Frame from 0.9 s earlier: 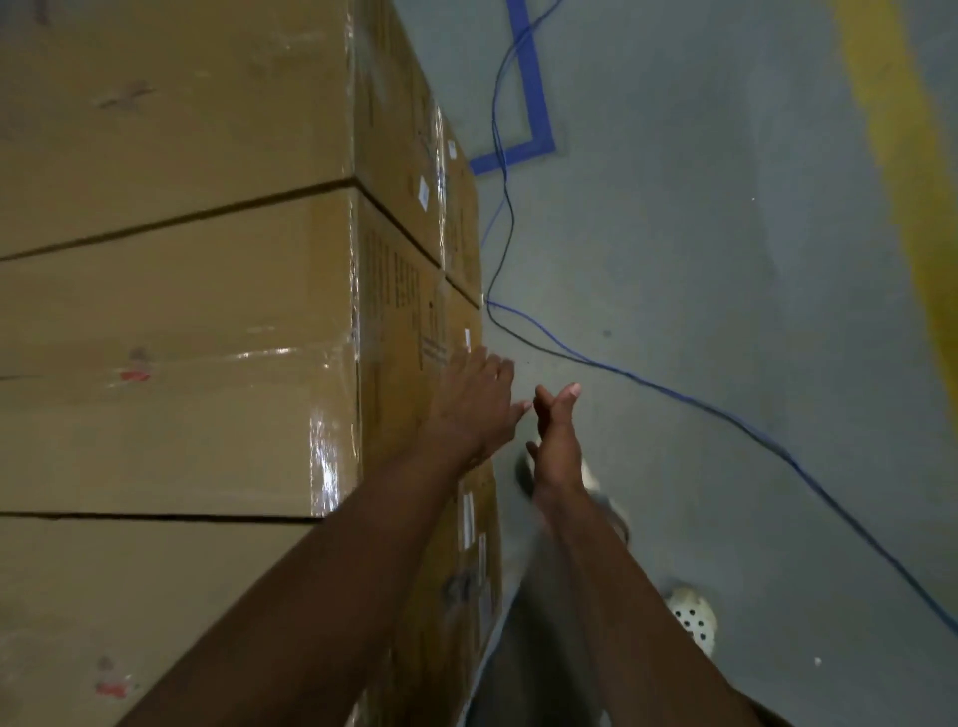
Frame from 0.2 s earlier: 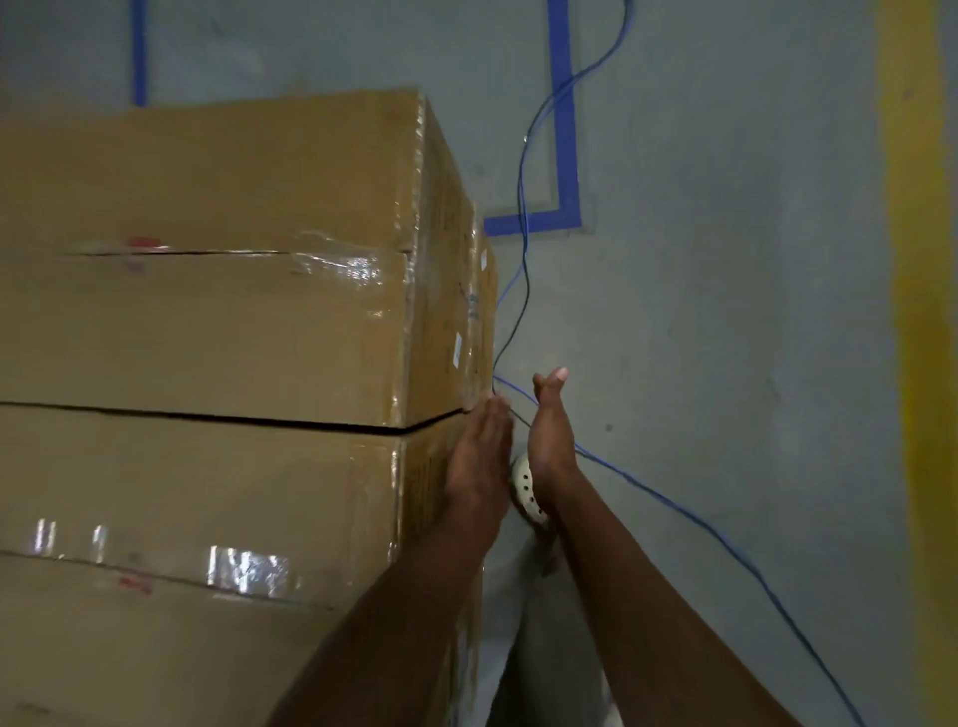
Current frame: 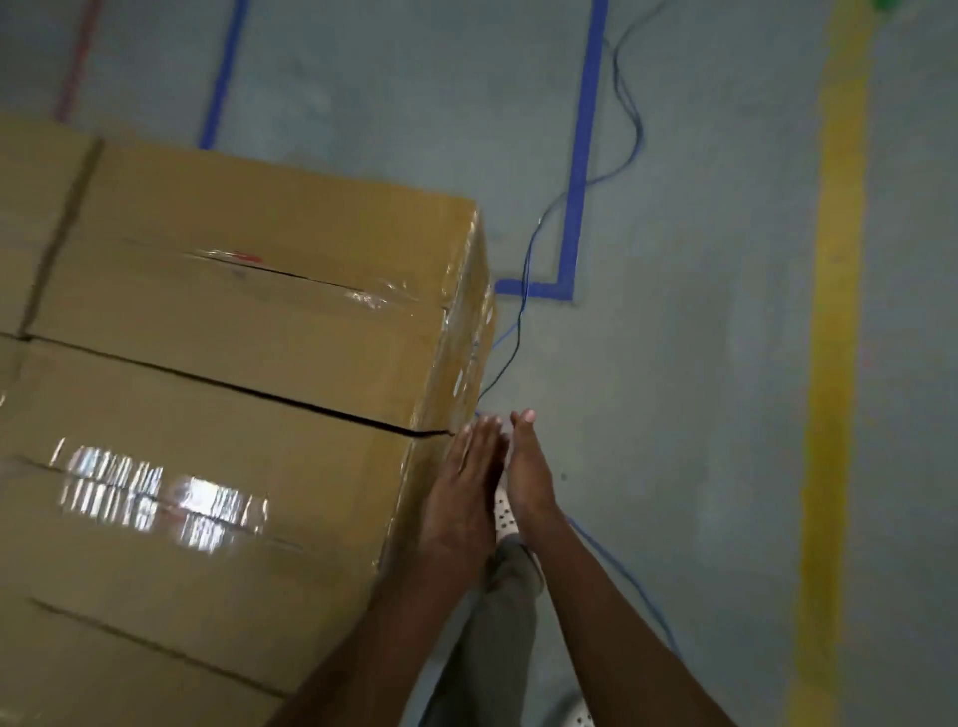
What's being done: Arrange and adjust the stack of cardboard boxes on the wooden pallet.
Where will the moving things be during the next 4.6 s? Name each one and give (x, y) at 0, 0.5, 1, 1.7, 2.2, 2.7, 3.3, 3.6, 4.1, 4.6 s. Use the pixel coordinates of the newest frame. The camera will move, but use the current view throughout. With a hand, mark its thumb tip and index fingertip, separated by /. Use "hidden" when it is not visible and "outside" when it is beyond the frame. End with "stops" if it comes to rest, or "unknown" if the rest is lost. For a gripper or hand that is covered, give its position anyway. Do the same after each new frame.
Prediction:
taped brown cardboard box: (82, 682) (82, 682) (82, 682) (82, 682) outside outside outside outside stops
taped brown cardboard box: (172, 513) (172, 513) (172, 513) (172, 513) (156, 530) (197, 495) (186, 497) (175, 491) stops
left hand: (502, 487)/(505, 425) outside unknown
right hand: (521, 413)/(492, 415) outside/(431, 708) unknown

